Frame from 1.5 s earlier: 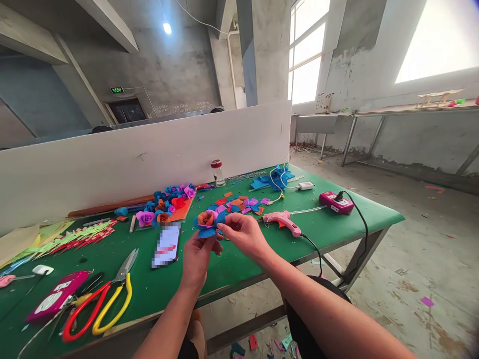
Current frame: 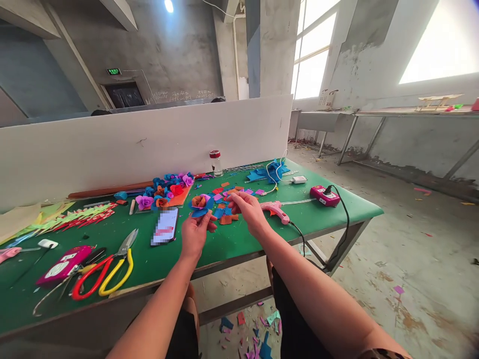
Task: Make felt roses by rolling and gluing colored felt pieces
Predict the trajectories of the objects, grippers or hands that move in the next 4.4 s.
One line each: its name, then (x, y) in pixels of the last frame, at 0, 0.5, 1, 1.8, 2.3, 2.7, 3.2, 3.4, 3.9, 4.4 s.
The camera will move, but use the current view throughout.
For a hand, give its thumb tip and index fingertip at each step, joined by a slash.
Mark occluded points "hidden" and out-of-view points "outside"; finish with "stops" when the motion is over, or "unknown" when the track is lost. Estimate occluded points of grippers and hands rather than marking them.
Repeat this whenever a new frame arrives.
blue, purple and orange felt rose on a wire stem: (201, 204) (197, 218) (196, 211) (205, 180) stops
left hand: (213, 211)/(215, 219) (209, 228)/(210, 237) (206, 218)/(206, 228) (206, 188)/(208, 193) (208, 188)/(210, 195) (210, 188)/(212, 194) (209, 189)/(210, 194) stops
right hand: (231, 194)/(227, 202) (230, 207)/(227, 218) (224, 209)/(224, 223) (212, 183)/(212, 184) (212, 183)/(212, 184) (213, 181)/(214, 185) (214, 179)/(216, 186) stops

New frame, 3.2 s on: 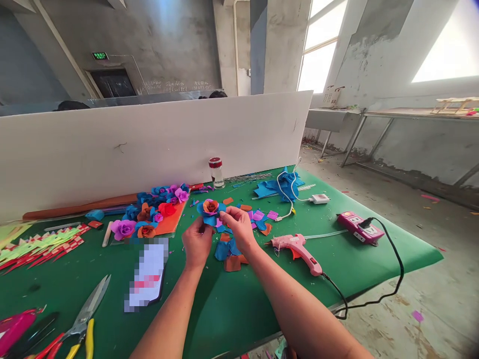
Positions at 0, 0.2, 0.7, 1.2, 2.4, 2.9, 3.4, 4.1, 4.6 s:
blue, purple and orange felt rose on a wire stem: (210, 210) (211, 210) (210, 210) (211, 209) hidden (203, 216) (214, 220) (207, 216) (209, 217)
right hand: (220, 213)/(223, 220) (218, 216)/(220, 218) (217, 214)/(220, 221) (216, 214)/(220, 220) (230, 202)/(228, 211) (209, 229)/(216, 229) (224, 207)/(226, 214) (220, 212)/(222, 216) (219, 211)/(222, 215)

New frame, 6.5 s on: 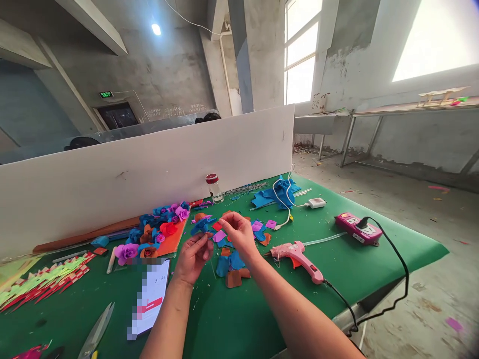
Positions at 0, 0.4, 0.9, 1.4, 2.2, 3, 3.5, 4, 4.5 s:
blue, purple and orange felt rose on a wire stem: (201, 223) (210, 227) (211, 228) (212, 231) (196, 233) (166, 231) (189, 239) (189, 245) (196, 243)
left hand: (208, 236)/(213, 236) (214, 239)/(218, 240) (216, 241)/(220, 242) (219, 242)/(221, 245) (195, 239)/(193, 233) (176, 238)/(177, 241) (194, 242)/(192, 240) unknown
right hand: (219, 220)/(221, 225) (218, 225)/(217, 226) (221, 227)/(220, 230) (220, 229)/(217, 230) (223, 220)/(225, 226) (208, 237)/(213, 246) (200, 244)/(202, 244) (208, 231)/(207, 240) (207, 234)/(205, 237)

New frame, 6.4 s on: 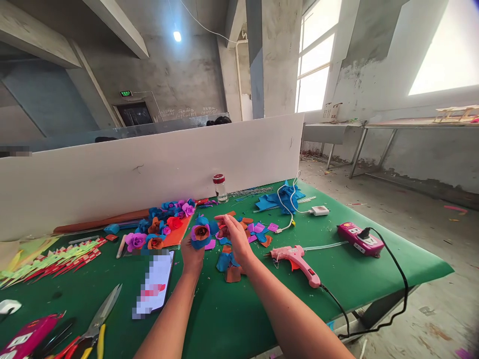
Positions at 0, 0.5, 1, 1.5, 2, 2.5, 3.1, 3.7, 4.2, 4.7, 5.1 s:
blue, purple and orange felt rose on a wire stem: (201, 232) (196, 231) (174, 224) (180, 221) (205, 230) (204, 228) (218, 202) (219, 202) (216, 203) (213, 204) (219, 206)
left hand: (208, 232)/(206, 233) (202, 230)/(198, 231) (183, 229)/(180, 232) (192, 229)/(190, 231) (210, 235)/(208, 234) (211, 234)/(209, 233) (202, 226)/(202, 225) (202, 226)/(204, 226) (211, 230)/(215, 235) (222, 236)/(222, 236) (225, 238)/(224, 241)
right hand: (225, 216)/(215, 222) (220, 223)/(218, 225) (216, 230)/(215, 235) (212, 234)/(212, 239) (213, 240)/(214, 243) (214, 237)/(215, 239) (220, 224)/(221, 228) (217, 225)/(219, 227) (214, 228)/(214, 231) (216, 227)/(217, 230) (219, 222)/(220, 222)

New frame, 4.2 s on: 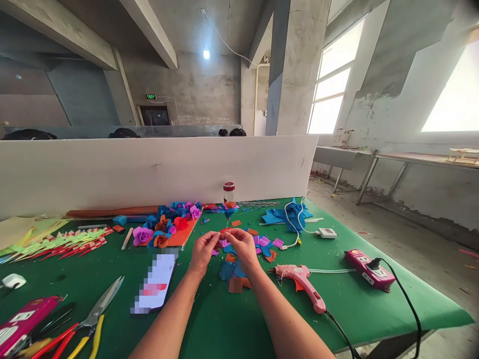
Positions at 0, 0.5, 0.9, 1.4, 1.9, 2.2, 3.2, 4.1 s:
blue, purple and orange felt rose on a wire stem: (229, 208) (226, 208) (232, 211) (227, 209) (193, 207) (210, 204) (227, 218) (217, 221)
left hand: (221, 234)/(224, 239) (231, 241)/(230, 242) (235, 244)/(232, 247) (233, 243)/(231, 245) (209, 230)/(207, 232) (221, 235)/(218, 237) (226, 233)/(224, 231) (226, 231)/(224, 230)
right hand: (225, 233)/(224, 235) (227, 231)/(227, 235) (231, 227)/(231, 227) (235, 226)/(236, 233) (215, 251)/(221, 257) (226, 235)/(229, 241) (227, 230)/(225, 234) (251, 234)/(248, 233)

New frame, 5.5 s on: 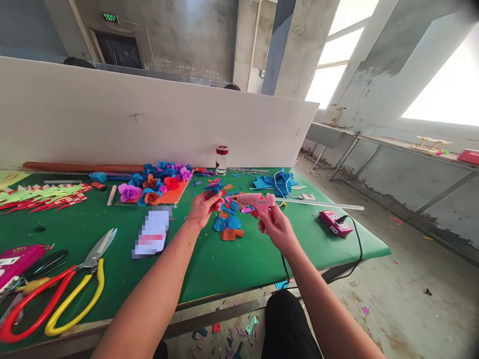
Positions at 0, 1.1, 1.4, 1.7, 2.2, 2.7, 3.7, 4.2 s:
pink hot glue gun: (261, 202) (246, 195) (246, 196) (246, 196) (247, 196) (246, 195) (258, 195) (275, 204)
right hand: (260, 210)/(258, 208) (245, 205)/(245, 198) (246, 205)/(246, 196) (246, 206)/(246, 195) (247, 205)/(247, 195) (246, 205)/(246, 193) (255, 202)/(254, 201) (276, 216)/(275, 216)

